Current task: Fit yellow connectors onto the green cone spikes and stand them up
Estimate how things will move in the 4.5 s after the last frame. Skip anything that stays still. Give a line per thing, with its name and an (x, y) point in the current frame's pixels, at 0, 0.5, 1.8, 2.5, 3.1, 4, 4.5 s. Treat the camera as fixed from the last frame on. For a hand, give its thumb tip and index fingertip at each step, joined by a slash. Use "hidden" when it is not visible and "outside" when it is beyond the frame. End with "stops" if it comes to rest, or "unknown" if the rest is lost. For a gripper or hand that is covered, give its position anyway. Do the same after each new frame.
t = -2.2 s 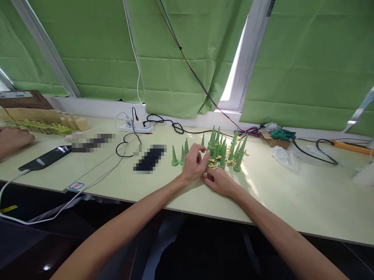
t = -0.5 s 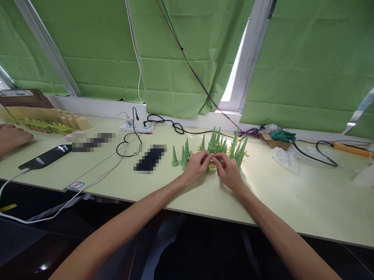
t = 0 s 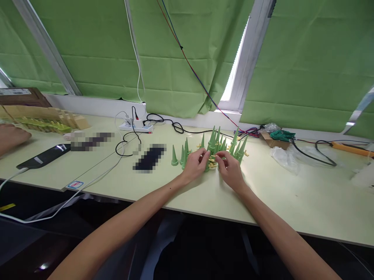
green cone spike: hidden hidden (200, 151) (201, 153) (202, 152) (206, 157) (208, 157)
left hand: (211, 153)/(207, 160) (211, 154)/(206, 151) (208, 150)/(208, 155) (207, 152)/(208, 153) (208, 151)/(208, 153) (213, 162)/(212, 159) (214, 164)/(213, 162)
right hand: (217, 157)/(216, 158) (216, 157)/(216, 159) (217, 157)/(217, 159) (216, 159)/(215, 162) (216, 159)/(215, 161) (215, 158)/(215, 161) (216, 156)/(222, 168)

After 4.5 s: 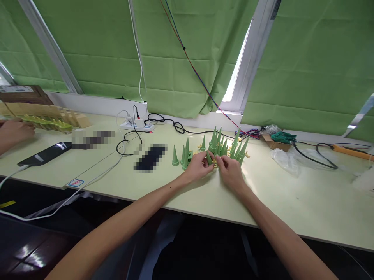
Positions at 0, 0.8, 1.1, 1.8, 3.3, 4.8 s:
right hand: (217, 156)/(223, 169) (216, 159)/(216, 162) (217, 157)/(223, 168) (215, 159)/(216, 163) (216, 160)/(222, 169) (217, 159)/(221, 170)

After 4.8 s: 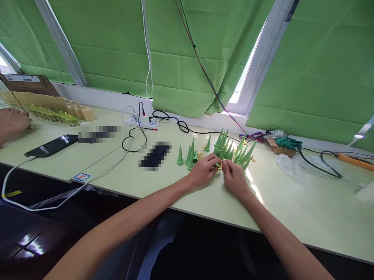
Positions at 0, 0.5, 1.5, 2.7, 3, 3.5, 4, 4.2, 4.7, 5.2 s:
green cone spike: (213, 166) (214, 166) (214, 165) (218, 166) (226, 171) (230, 170) (233, 172) (232, 173) (229, 171) (227, 171)
left hand: (216, 166)/(222, 166) (216, 166)/(222, 167) (216, 166)/(219, 166) (219, 174)/(222, 165) (222, 174)/(222, 164) (214, 165)/(216, 164) (217, 170)/(220, 169) stops
right hand: (223, 162)/(226, 172) (222, 161)/(226, 173) (219, 164)/(222, 164) (220, 164)/(222, 168) (226, 161)/(229, 169) (231, 158)/(234, 168) (235, 156)/(237, 165) (234, 158)/(237, 167) (229, 159)/(233, 167) (227, 160)/(230, 165)

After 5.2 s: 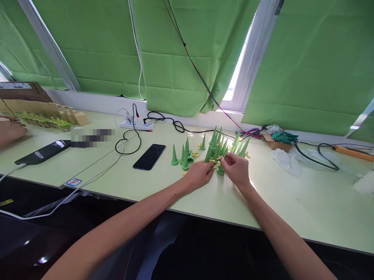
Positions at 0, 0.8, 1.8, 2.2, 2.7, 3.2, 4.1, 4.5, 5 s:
green cone spike: (185, 163) (185, 163) (185, 159) (183, 157) (200, 155) (199, 160) (203, 166) (200, 161) (199, 161)
small yellow connector: (186, 174) (186, 174) (186, 174) (187, 173) (195, 173) (203, 173) (210, 169) (208, 167) (206, 171)
left hand: (212, 169)/(213, 170) (209, 165)/(212, 165) (190, 163)/(183, 168) (189, 161)/(180, 167) (204, 156)/(194, 161) (203, 160)/(193, 166) (209, 171)/(199, 173) (206, 161)/(195, 167) (205, 158)/(194, 165)
right hand: (221, 158)/(225, 163) (225, 158)/(226, 160) (193, 179)/(189, 175) (188, 178)/(189, 178) (202, 176)/(202, 180) (209, 167)/(208, 171) (211, 169)/(210, 169) (209, 168)/(207, 165) (207, 174)/(205, 173)

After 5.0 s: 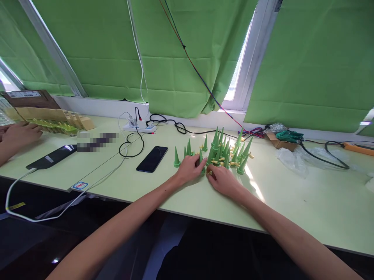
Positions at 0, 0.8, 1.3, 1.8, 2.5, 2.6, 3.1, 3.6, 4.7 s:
small yellow connector: (209, 173) (208, 173) (209, 173) (210, 173) (211, 165) stops
left hand: (207, 159)/(196, 167) (206, 160)/(196, 166) (206, 161)/(197, 167) (206, 161)/(197, 167) (208, 162)/(199, 167) (208, 161)/(199, 167) (209, 161)/(199, 167) (209, 161)/(199, 167) (213, 167)/(208, 170)
right hand: (210, 175)/(208, 175) (209, 175)/(209, 174) (210, 174)/(210, 177) (211, 173)/(211, 175) (214, 166)/(214, 171) (213, 166)/(213, 171) (212, 166)/(211, 171) (212, 165)/(215, 172) (214, 160)/(218, 170)

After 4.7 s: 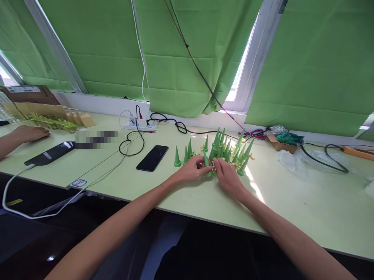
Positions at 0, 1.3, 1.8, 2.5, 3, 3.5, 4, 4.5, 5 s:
left hand: (214, 168)/(208, 171) (212, 170)/(213, 170) (210, 164)/(209, 158) (214, 163)/(208, 168) (215, 168)/(211, 163) (210, 155)/(208, 170) (213, 161)/(205, 168) (216, 169)/(205, 168) (213, 164)/(206, 162)

